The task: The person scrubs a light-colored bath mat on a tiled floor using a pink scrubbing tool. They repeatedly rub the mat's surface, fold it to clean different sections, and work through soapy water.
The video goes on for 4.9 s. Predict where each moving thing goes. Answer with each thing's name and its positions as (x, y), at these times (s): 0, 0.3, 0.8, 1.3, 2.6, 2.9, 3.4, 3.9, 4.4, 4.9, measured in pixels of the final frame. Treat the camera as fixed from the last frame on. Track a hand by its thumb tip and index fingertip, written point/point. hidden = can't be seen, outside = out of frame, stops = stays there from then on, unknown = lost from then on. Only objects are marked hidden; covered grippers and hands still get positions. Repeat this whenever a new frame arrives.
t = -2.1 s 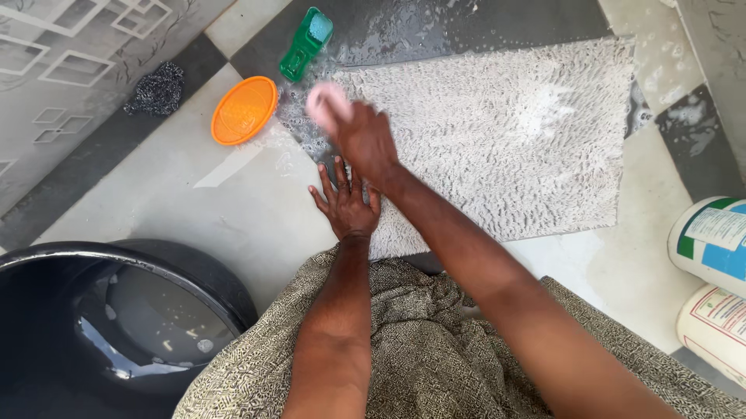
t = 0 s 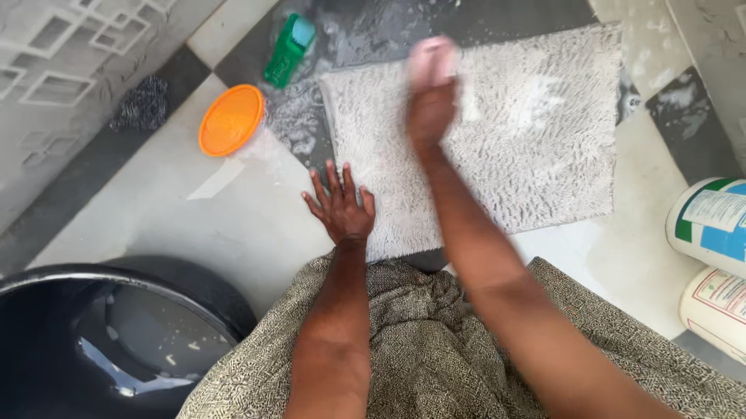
pink scrub brush: (432, 70) (403, 81) (338, 111) (471, 72) hidden (419, 138) (419, 138) (419, 138) (419, 138) (409, 153)
green plastic scoop: (289, 51) (289, 51) (289, 51) (289, 51) (403, 96) (569, 147) (672, 209) (672, 200) stops
left hand: (360, 189)/(347, 163) (357, 188)/(344, 163) (361, 188)/(347, 168) (359, 187)/(346, 161) (365, 191)/(350, 166) (376, 181)/(359, 161) (410, 191)/(384, 163) (408, 191)/(382, 165) (396, 201)/(376, 171) (392, 200)/(374, 172)
right hand: (430, 73)/(437, 50) (396, 91)/(410, 70) (347, 120)/(353, 101) (468, 77)/(498, 57) (403, 119)/(398, 122) (560, 165)/(556, 161) (656, 217)/(657, 214) (653, 212)/(653, 215) (512, 162)/(540, 145) (412, 167)/(412, 136)

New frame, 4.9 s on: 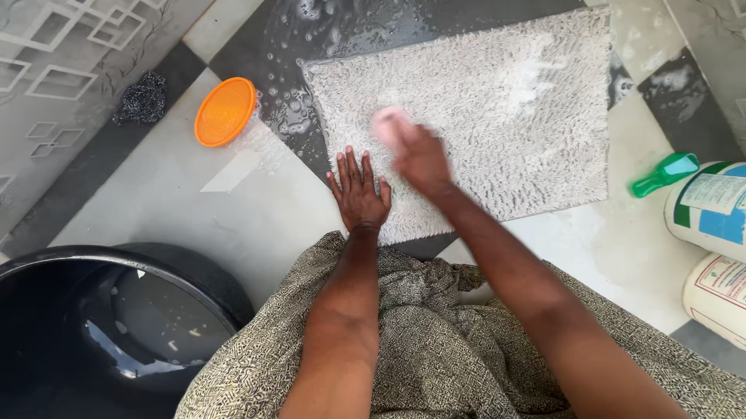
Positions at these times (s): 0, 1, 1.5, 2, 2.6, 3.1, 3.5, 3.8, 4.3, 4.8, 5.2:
pink scrub brush: (397, 133) (565, 94) (557, 88) (488, 71) (441, 62) (418, 117) (543, 174) (455, 195) (492, 193) (486, 163) (488, 110)
light shaggy bath mat: (466, 126) (466, 126) (466, 126) (466, 126) (466, 126) (466, 126) (466, 126) (466, 126) (455, 141) (438, 133) (434, 130)
left hand: (382, 179)/(364, 152) (383, 180)/(368, 151) (381, 180)/(365, 153) (379, 180)/(362, 152) (380, 177)/(362, 150) (380, 179)/(362, 152) (381, 183)/(363, 154) (379, 183)/(334, 171) (348, 187)/(332, 191) (349, 194)/(318, 198) (389, 128)/(358, 86)
right hand: (400, 147)/(400, 116) (548, 105)/(568, 90) (547, 93)/(557, 75) (501, 77)/(509, 55) (469, 80)/(474, 62) (415, 138)/(426, 109) (523, 174)/(551, 158) (442, 207)/(463, 193) (490, 192)/(506, 192) (480, 166)/(495, 152) (478, 127)/(504, 95)

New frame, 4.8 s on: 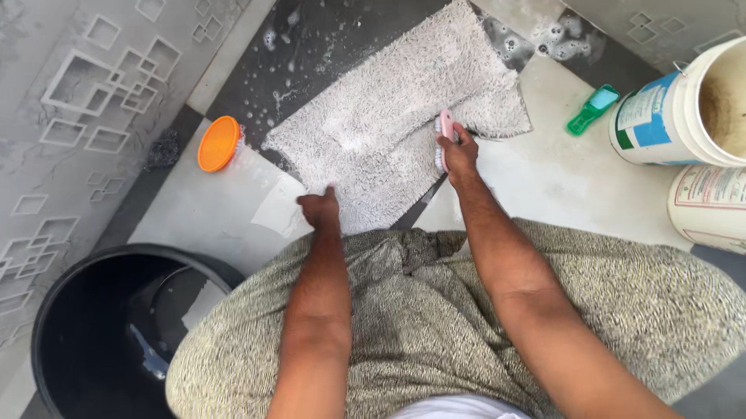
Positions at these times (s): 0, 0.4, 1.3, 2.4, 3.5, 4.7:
pink scrub brush: (445, 136) (434, 91) (456, 108) (487, 107) (505, 159) (431, 122)
light shaggy bath mat: (394, 119) (390, 119) (397, 96) (411, 126) (412, 145) (398, 126)
left hand: (332, 190)/(308, 201) (349, 124)/(315, 95) (332, 143)/(320, 138) (357, 153)/(348, 161) (374, 192)/(362, 201) (402, 184)/(357, 186)
right hand: (438, 138)/(452, 125) (430, 108)/(443, 75) (456, 123)/(475, 97) (480, 124)/(502, 102) (488, 165)/(519, 168) (439, 130)/(430, 99)

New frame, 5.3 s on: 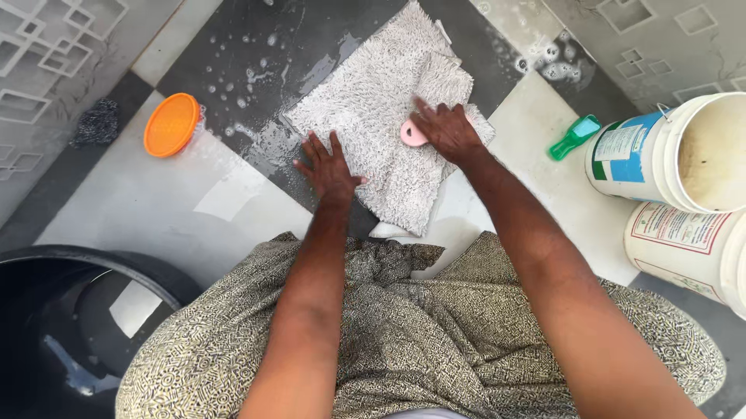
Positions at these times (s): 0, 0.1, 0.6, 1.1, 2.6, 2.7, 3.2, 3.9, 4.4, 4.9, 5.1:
pink scrub brush: (416, 133) (415, 136) (448, 148) (376, 155) (335, 106) (357, 93) (391, 72) (430, 36) (337, 144) (378, 116) (367, 118)
light shaggy bath mat: (390, 116) (390, 117) (409, 135) (398, 139) (397, 128) stops
left hand: (367, 180)/(328, 130) (368, 184)/(326, 129) (375, 204)/(334, 147) (338, 187)/(290, 133) (337, 179)/(289, 128) (339, 178)/(288, 127) (341, 179)/(289, 127) (341, 184)/(288, 132) (311, 137)/(292, 125) (330, 156)/(313, 126) (324, 160)/(300, 128)
right hand: (432, 131)/(412, 116) (433, 133)/(405, 120) (454, 155)/(460, 141) (377, 171)/(381, 125) (335, 120)/(341, 102) (349, 114)/(361, 90) (385, 84)/(391, 60) (412, 59)/(426, 37) (353, 138)/(356, 110) (362, 135)/(374, 115) (354, 136)/(363, 109)

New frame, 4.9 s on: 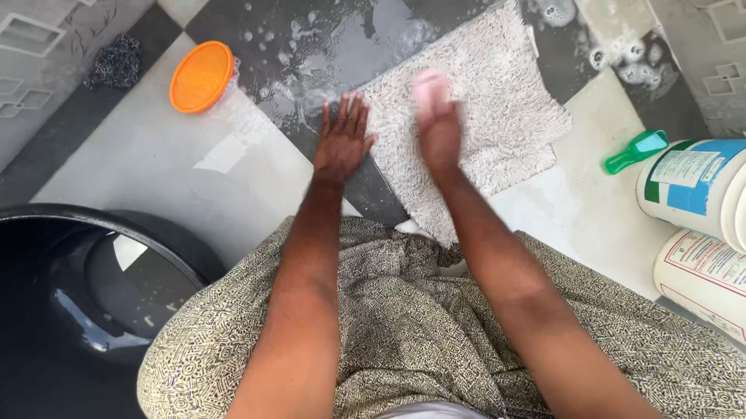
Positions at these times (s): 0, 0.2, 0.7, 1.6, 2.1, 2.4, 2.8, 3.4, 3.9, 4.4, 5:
pink scrub brush: (431, 99) (420, 100) (385, 97) (417, 117) (430, 111) (412, 127) (410, 107) (436, 105) (489, 76) (511, 62) (445, 85)
left hand: (373, 136)/(360, 100) (368, 138)/(346, 101) (367, 150)/(341, 101) (372, 152)/(335, 102) stops
right hand: (410, 117)/(426, 96) (403, 117)/(418, 89) (377, 120)/(384, 89) (399, 139)/(409, 118) (430, 125)/(444, 106) (421, 133)/(430, 106) (408, 127)/(420, 98) (415, 126)/(437, 105) (466, 100)/(490, 73) (487, 86)/(509, 58) (455, 96)/(465, 67)

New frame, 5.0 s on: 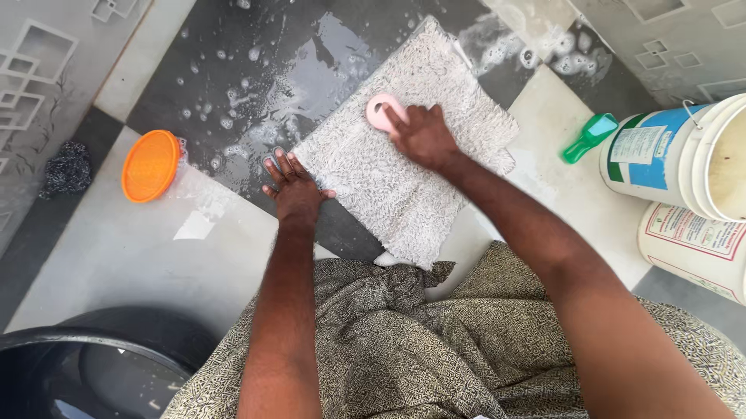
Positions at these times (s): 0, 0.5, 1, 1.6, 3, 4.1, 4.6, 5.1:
pink scrub brush: (389, 115) (367, 116) (328, 149) (331, 164) (380, 138) (349, 203) (341, 175) (336, 178)
right hand: (401, 124)/(403, 95) (371, 129)/(371, 100) (341, 160)/(337, 132) (340, 177)/(339, 146) (369, 155)/(381, 134) (360, 206)/(366, 183) (339, 195)/(338, 165) (341, 197)/(330, 169)

